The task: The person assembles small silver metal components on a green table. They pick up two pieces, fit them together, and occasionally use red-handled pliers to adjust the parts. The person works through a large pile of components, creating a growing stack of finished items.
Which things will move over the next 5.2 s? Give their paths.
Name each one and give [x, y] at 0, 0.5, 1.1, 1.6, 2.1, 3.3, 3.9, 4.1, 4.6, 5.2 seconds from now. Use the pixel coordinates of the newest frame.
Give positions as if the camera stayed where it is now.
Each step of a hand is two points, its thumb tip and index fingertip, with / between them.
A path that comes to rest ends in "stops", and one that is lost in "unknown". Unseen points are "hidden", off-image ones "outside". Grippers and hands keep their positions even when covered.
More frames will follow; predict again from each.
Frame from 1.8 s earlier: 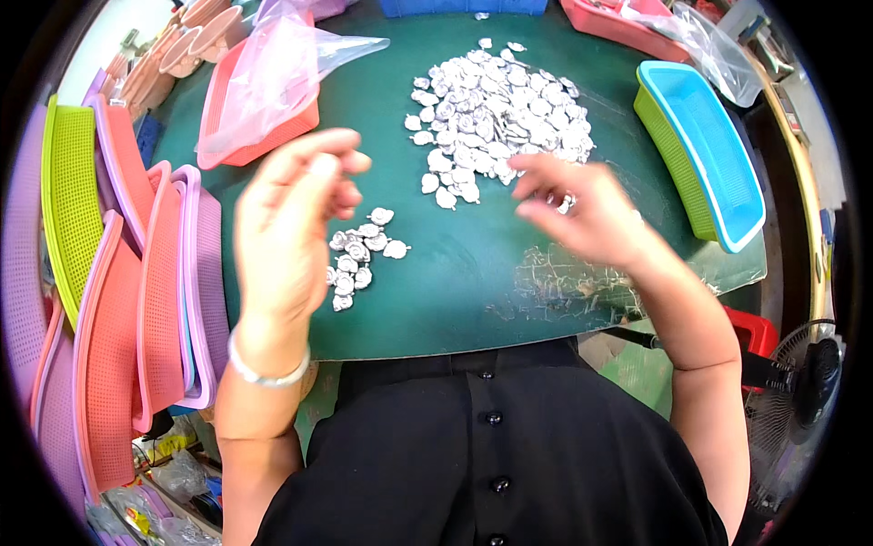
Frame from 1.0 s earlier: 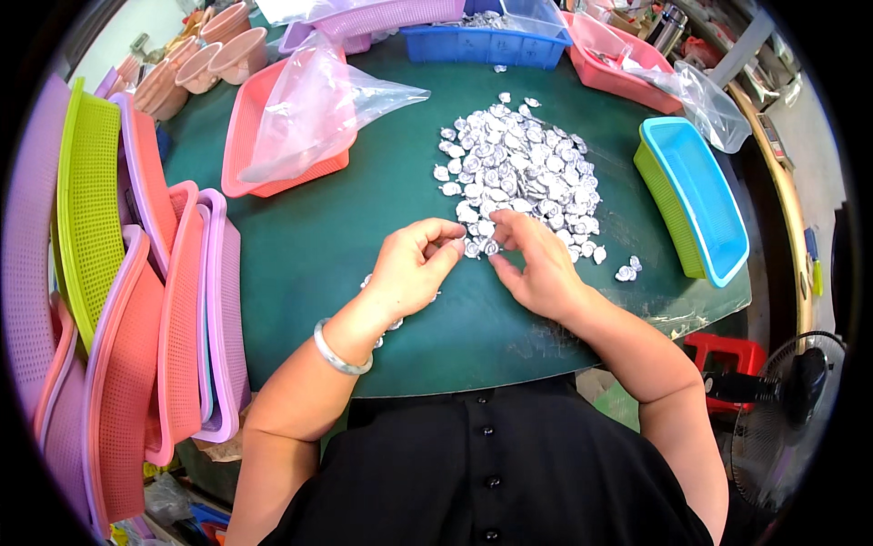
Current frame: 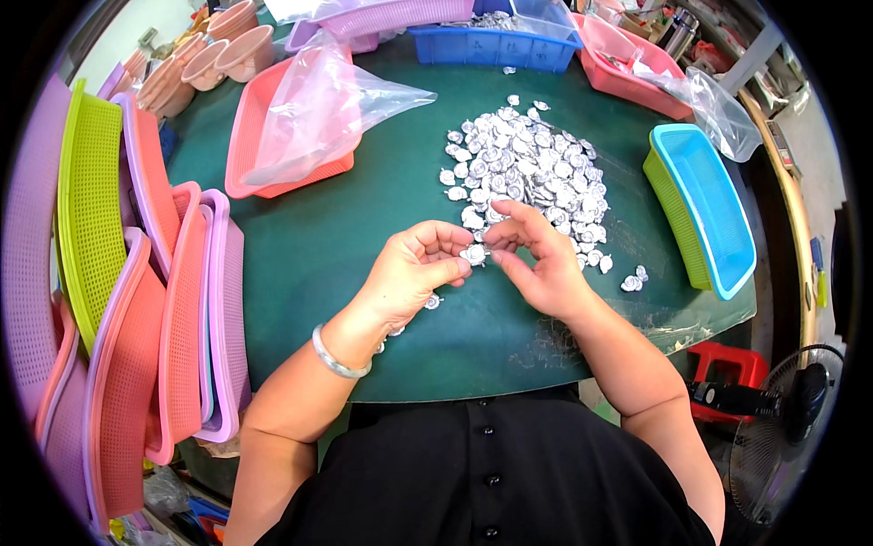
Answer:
small silver metal piece: [475, 254] [454, 243] [480, 251] [481, 254] [481, 253] [440, 250] [455, 251] [454, 247] [424, 242] [430, 253]
left hand: [466, 263]/[470, 239] [449, 243]/[462, 229] [463, 251]/[469, 244] [469, 257]/[473, 251] [468, 259]/[476, 250] [400, 199]/[456, 191] [432, 220]/[479, 220] [431, 219]/[476, 221] [420, 213]/[448, 217] [449, 240]/[462, 235]
right hand: [498, 255]/[493, 208] [505, 254]/[494, 213] [495, 258]/[492, 214] [498, 257]/[498, 212] [502, 256]/[498, 221] [466, 262]/[447, 226] [478, 246]/[464, 216] [498, 228]/[487, 202] [497, 259]/[485, 220] [500, 264]/[483, 230]

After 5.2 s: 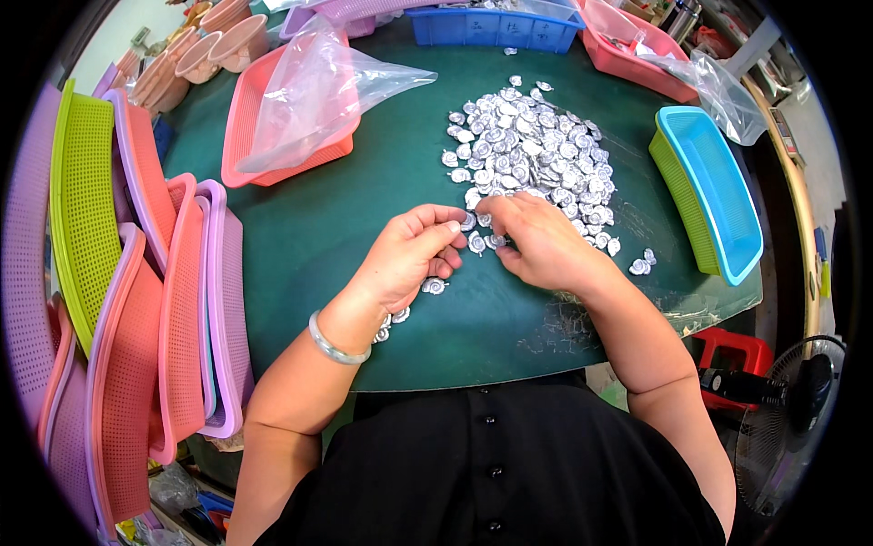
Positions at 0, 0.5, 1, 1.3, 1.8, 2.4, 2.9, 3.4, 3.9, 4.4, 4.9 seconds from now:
small silver metal piece: [495, 242] [481, 248] [472, 233] [475, 237] hidden hidden hidden hidden hidden hidden hidden
left hand: [453, 223]/[466, 218] [470, 243]/[476, 246] [457, 229]/[461, 230] [460, 233]/[465, 221] [440, 223]/[447, 214] [461, 237]/[468, 239] [456, 225]/[463, 233] [456, 225]/[467, 220] stops
right hand: [505, 248]/[488, 212] [490, 244]/[476, 209] [494, 234]/[477, 199] [493, 235]/[482, 189] [483, 254]/[472, 214] [492, 227]/[481, 198] [487, 235]/[475, 206] [484, 237]/[477, 199] [484, 242]/[480, 199] stops

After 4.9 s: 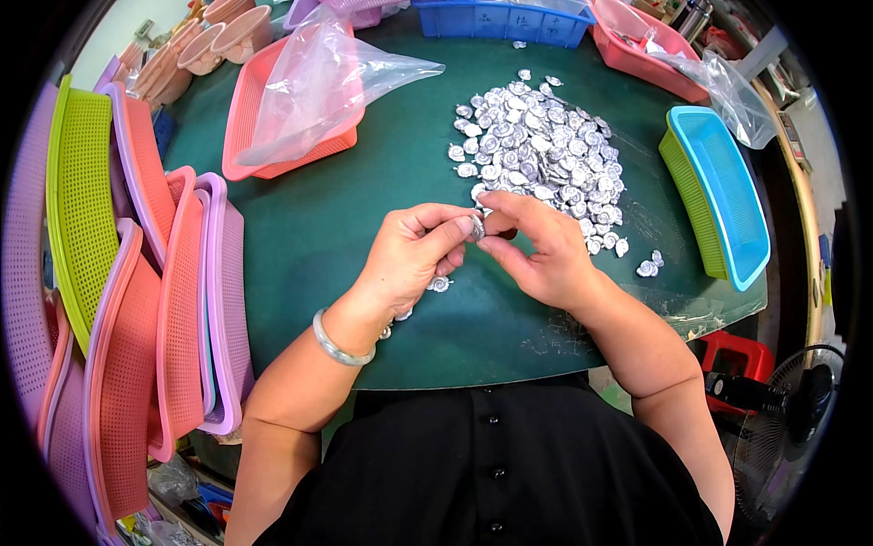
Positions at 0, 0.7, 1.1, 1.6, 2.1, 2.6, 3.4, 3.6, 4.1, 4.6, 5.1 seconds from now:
small silver metal piece: [475, 229] [478, 227] [477, 227] [466, 288] stops
small silver metal piece: hidden hidden hidden [472, 217] [472, 217] [470, 222] [476, 221] [476, 221] [472, 233] [469, 270] [469, 270]
left hand: [466, 221]/[478, 219] [472, 233]/[479, 220] [467, 230]/[474, 223] [467, 291]/[473, 281] [464, 245]/[468, 238] [460, 222]/[467, 224] [461, 222]/[465, 220] [460, 221]/[467, 216] [464, 233]/[471, 218] [469, 255]/[468, 244] [466, 234]/[472, 227]
right hand: [488, 242]/[483, 198] [492, 230]/[482, 194] [500, 220]/[492, 185] [499, 224]/[482, 183] [495, 222]/[482, 192] [485, 234]/[472, 197] [497, 213]/[485, 180] [496, 222]/[490, 177] [507, 262]/[490, 217] [498, 260]/[473, 223] [503, 229]/[490, 186]

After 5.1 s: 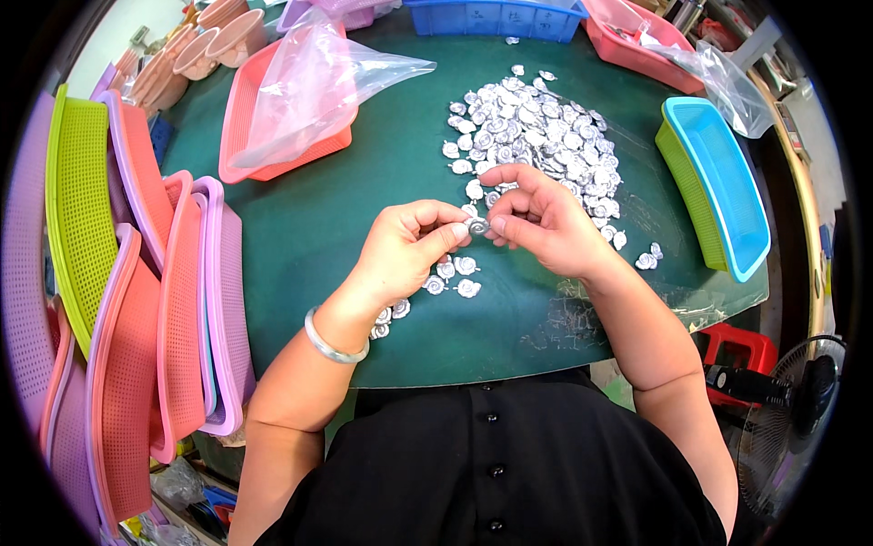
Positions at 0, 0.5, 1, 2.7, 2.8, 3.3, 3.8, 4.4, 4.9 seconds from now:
red-handled pliers: hidden hidden hidden [602, 34] [602, 34] [602, 34] [602, 39] outside [704, 20]
small silver metal piece: [477, 227] [472, 223] [471, 214] [482, 216] [478, 218] [435, 226] [443, 203] [453, 173] [596, 137]
left hand: [462, 230]/[468, 223] [459, 226]/[471, 207] [459, 220]/[466, 198] [479, 212]/[482, 206] [475, 213]/[479, 207] [433, 232]/[439, 223] unknown
right hand: [498, 225]/[485, 182] [498, 221]/[487, 169] [497, 213]/[490, 164] [717, 112]/[715, 101] [708, 83]/[704, 76] [607, 37]/[603, 35] [618, 38]/[614, 36] outside [720, 49]/[683, 4]

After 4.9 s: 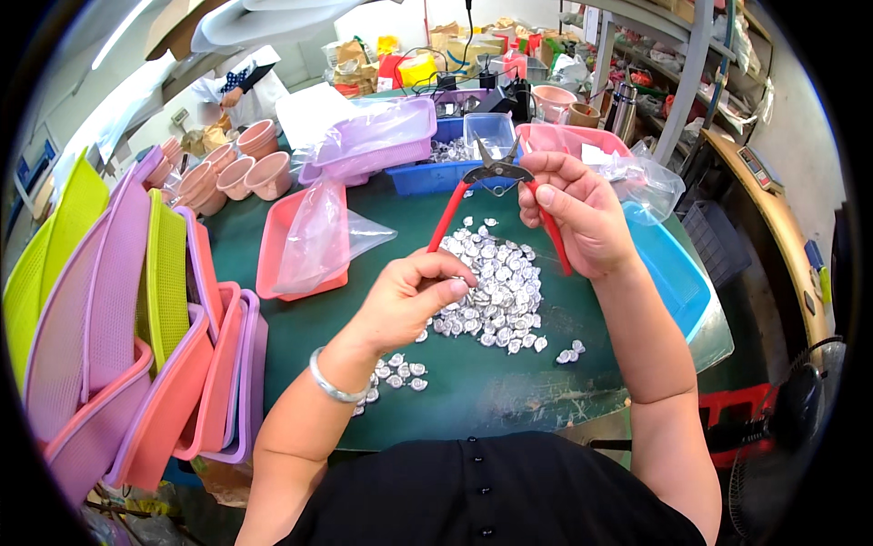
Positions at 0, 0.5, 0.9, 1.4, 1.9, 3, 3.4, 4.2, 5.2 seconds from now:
red-handled pliers: [498, 194] [484, 279] [483, 285] [453, 350] [449, 353] [448, 365] [450, 371] [443, 359] [450, 361]
small silver metal piece: [460, 283] [465, 346] [413, 345] [406, 342] [401, 347] [402, 355] [403, 360] [398, 356] [395, 352]
left hand: [463, 286]/[468, 284] [473, 349]/[476, 354] [413, 347]/[424, 342] [406, 349]/[413, 341] [399, 351]/[409, 347] [403, 357]/[415, 361] [405, 364]/[415, 367] [401, 354]/[412, 369] [399, 355]/[406, 365]
right hand: [542, 191]/[524, 164] [465, 302]/[439, 286] [465, 312]/[458, 320] [466, 369]/[467, 331] [476, 368]/[470, 330] [458, 381]/[464, 361] [456, 384]/[464, 378] [469, 378]/[466, 341] [456, 384]/[463, 346]

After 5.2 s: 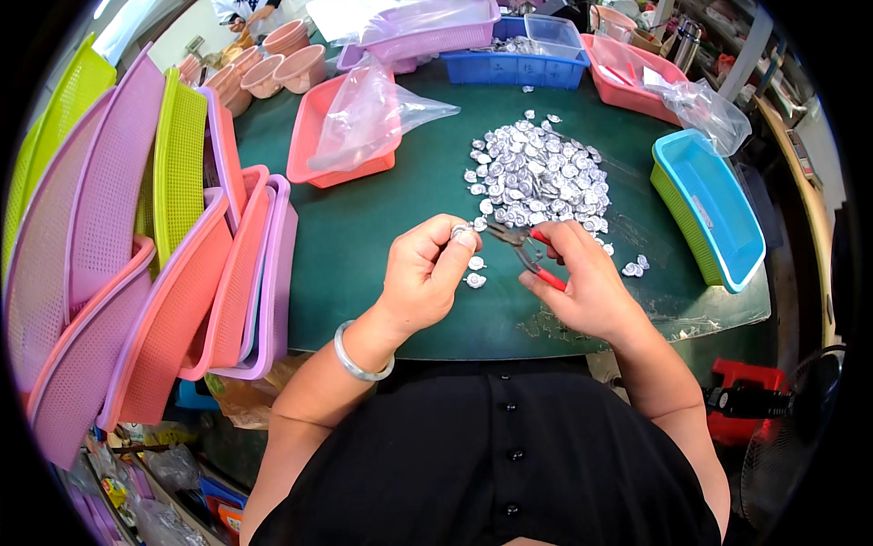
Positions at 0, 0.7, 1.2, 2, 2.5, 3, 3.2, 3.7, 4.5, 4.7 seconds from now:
red-handled pliers: [528, 248] [521, 257] [524, 261] [530, 270] [532, 277] [529, 273] [531, 277] [532, 288] stops
small silver metal piece: [462, 233] [479, 246] [478, 249] [481, 253] [483, 259] [484, 254] [486, 258] [487, 270] stops
left hand: [467, 236]/[474, 250] [481, 248]/[486, 261] [480, 251]/[487, 264] [486, 260]/[487, 270] [490, 264]/[492, 273] [487, 255]/[493, 273] [489, 259]/[493, 277] [494, 275]/[490, 285] stops
right hand: [526, 281]/[537, 235] [527, 285]/[536, 241] [532, 291]/[541, 247] [530, 297]/[539, 271] [529, 302]/[533, 290] [526, 298]/[536, 279] [526, 302]/[535, 287] [526, 310]/[528, 308] [525, 314]/[533, 319] [523, 313]/[531, 317]

